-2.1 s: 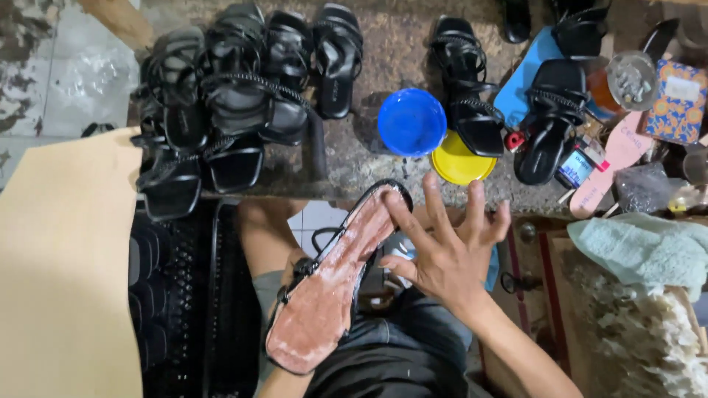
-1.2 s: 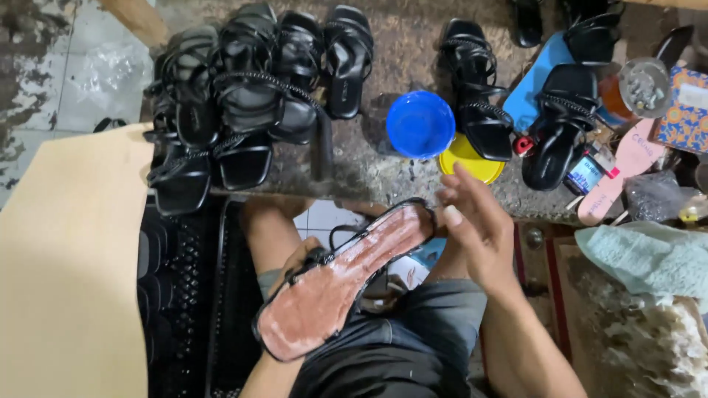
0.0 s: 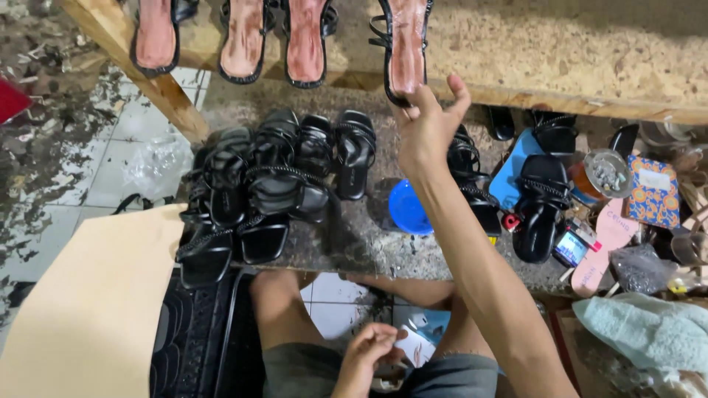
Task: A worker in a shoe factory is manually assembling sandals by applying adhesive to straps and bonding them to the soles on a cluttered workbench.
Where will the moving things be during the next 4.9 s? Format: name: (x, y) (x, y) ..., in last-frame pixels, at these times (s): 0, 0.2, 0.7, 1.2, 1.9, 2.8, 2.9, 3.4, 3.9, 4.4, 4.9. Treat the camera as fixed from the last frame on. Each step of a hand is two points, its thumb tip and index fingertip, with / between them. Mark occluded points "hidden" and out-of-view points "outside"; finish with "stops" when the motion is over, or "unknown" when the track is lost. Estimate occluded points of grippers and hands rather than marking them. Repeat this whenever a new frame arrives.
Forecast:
black strappy sandal with pink underside: (405, 39) (394, 15) (386, 20) (392, 58) stops
black strappy sandal with pink underside: (480, 201) (480, 201) (480, 201) (480, 201) (480, 201) (480, 201) (480, 201) (480, 201) (496, 189) (447, 366) (387, 386)
left hand: (391, 336)/(396, 335) (396, 328)/(398, 333) (387, 326)/(391, 329) (386, 324)/(395, 328) (372, 331)/(374, 350) (387, 342)/(392, 358) (395, 348)/(390, 383) (387, 353)/(393, 372) (395, 359)/(392, 353) (397, 369)/(399, 311) (370, 391)/(393, 337)
right hand: (413, 88)/(449, 79) (400, 61)/(432, 55) (395, 75)/(418, 71) (391, 96)/(421, 77) (405, 337)/(407, 300) (411, 352)/(409, 323) (410, 359)/(410, 325) (483, 301)/(492, 278) (534, 236)/(523, 219) (488, 329)/(491, 309) (406, 239)/(420, 206)

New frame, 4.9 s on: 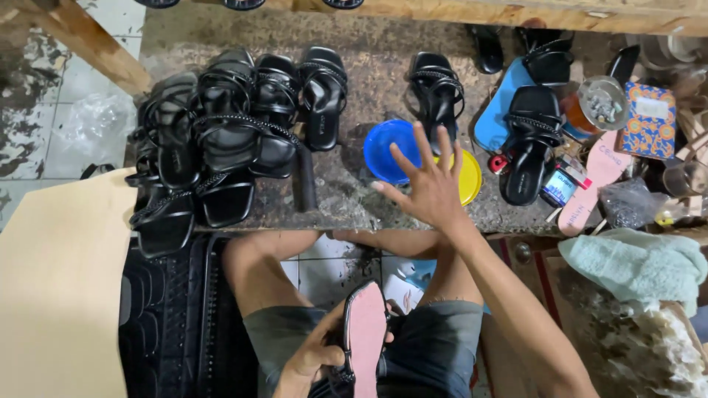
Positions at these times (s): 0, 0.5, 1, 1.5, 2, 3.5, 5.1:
black strappy sandal with pink underside: (363, 345) (355, 319) (382, 337) (385, 339) (388, 343) (391, 359) (397, 360)
left hand: (341, 354)/(368, 296) (344, 341)/(348, 259) (373, 397)/(381, 297) outside/(380, 310) outside/(387, 311) outside/(385, 304) (382, 396)/(401, 311)
right hand: (379, 192)/(392, 153) (400, 198)/(406, 177) (418, 360)/(401, 291) (417, 395)/(387, 319) outside/(389, 344) outside/(407, 341) (450, 393)/(435, 357)

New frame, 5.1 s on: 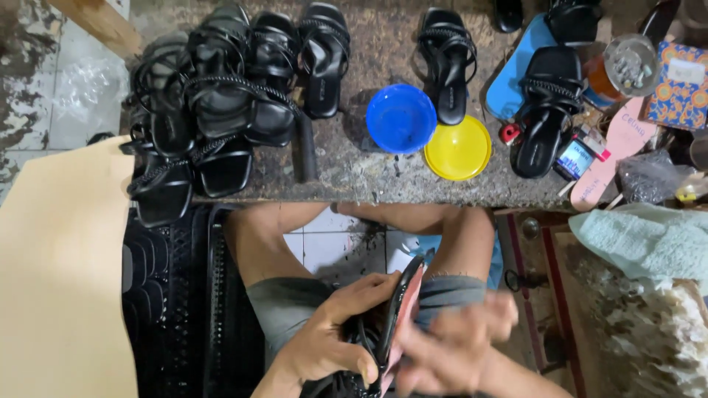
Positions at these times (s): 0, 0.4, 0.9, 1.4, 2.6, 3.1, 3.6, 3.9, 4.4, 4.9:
black strappy sandal with pink underside: (394, 329) (397, 328) (398, 329) (395, 332) (340, 297) (342, 299) (370, 322) (382, 327) (384, 319) (354, 300)
left hand: (376, 365)/(399, 280) (377, 358)/(404, 276) (381, 350)/(407, 274) (387, 342)/(407, 269) (310, 292)/(330, 281) (308, 316)/(317, 323) (335, 351)/(378, 298) (340, 358)/(382, 316) (346, 349)/(383, 299) (331, 300)/(365, 247)
right hand: (448, 363)/(434, 327) (420, 384)/(406, 319) (415, 365)/(406, 302) (415, 369)/(408, 304) (392, 162)/(400, 121) (428, 197)/(411, 196) (428, 359)/(404, 307) (439, 368)/(415, 309) (404, 357)/(406, 310) (415, 184)/(419, 160)

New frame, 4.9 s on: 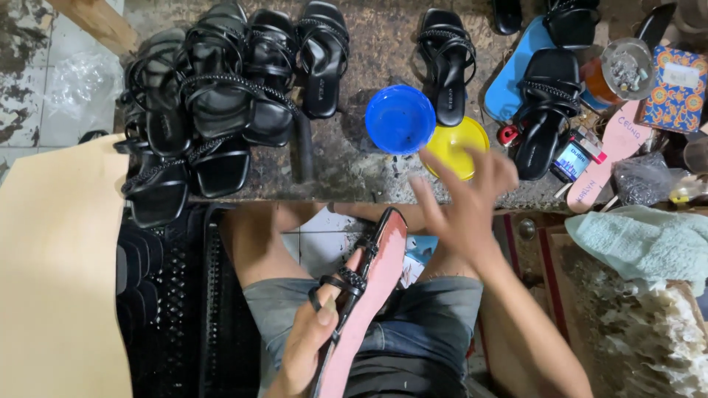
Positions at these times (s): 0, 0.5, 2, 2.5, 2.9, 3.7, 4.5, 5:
black strappy sandal with pink underside: (358, 304) (351, 302) (383, 315) (380, 315) (352, 300) (372, 296) stops
left hand: (336, 305)/(369, 251) (327, 313)/(340, 308) (359, 347)/(388, 294) (353, 333)/(387, 290) (324, 305)/(358, 254) (337, 310)/(367, 268) (359, 314)/(394, 282) (352, 308)/(382, 263)
right hand: (417, 187)/(421, 163) (430, 191)/(409, 185) (399, 375)/(410, 315) (425, 373)/(409, 319) (413, 177)/(418, 154) (412, 349)/(383, 301) (400, 357)/(398, 301) (401, 395)/(389, 317)

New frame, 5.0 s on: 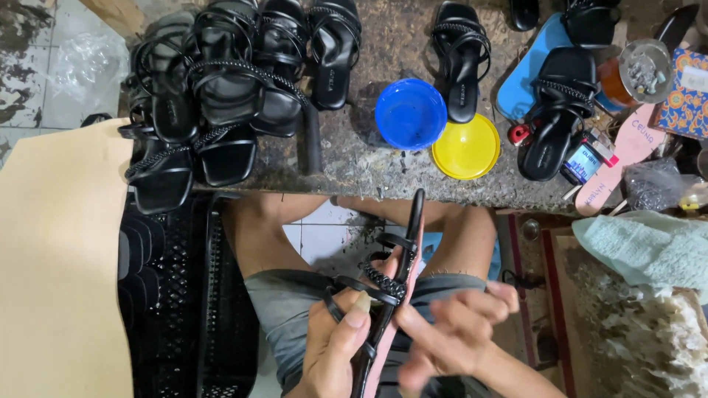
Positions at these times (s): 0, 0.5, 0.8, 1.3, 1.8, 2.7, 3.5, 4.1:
black strappy sandal with pink underside: (389, 298) (389, 294) (389, 295) (383, 301) (355, 284) (385, 289) (394, 288) (393, 278)
left hand: (363, 308)/(394, 263) (367, 309)/(395, 264) (364, 306)/(398, 262) (337, 304)/(377, 266) (309, 283)/(333, 298) (361, 290)/(402, 276) (374, 284)/(386, 326) (374, 278)/(396, 319)
right hand: (408, 397)/(398, 317) (414, 371)/(395, 313) (405, 379)/(389, 324) (400, 356)/(397, 296) (402, 139)/(411, 133) (395, 377)/(391, 312) (403, 391)/(388, 338) (408, 394)/(390, 340)

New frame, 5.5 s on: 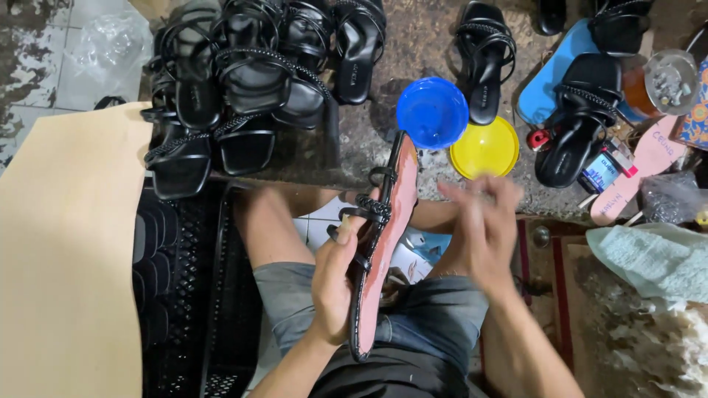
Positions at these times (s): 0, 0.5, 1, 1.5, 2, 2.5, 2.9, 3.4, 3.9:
black strappy sandal with pink underside: (382, 241) (409, 244) (422, 256) (426, 261) (427, 258) (425, 256) (413, 256) (377, 264) (335, 227)
left hand: (349, 231)/(385, 208) (378, 231)/(419, 233) (391, 234)/(435, 232) (393, 227)/(429, 234) (394, 220)/(422, 219) (391, 216)/(422, 217) (381, 215)/(411, 216) (359, 213)/(380, 228) (340, 236)/(321, 204)
right hand: (468, 204)/(440, 190) (403, 391)/(389, 327) outside/(393, 355) outside/(396, 346) outside/(391, 319) (406, 397)/(391, 301) (383, 389)/(384, 311) (458, 252)/(488, 190) (422, 221)/(435, 165)

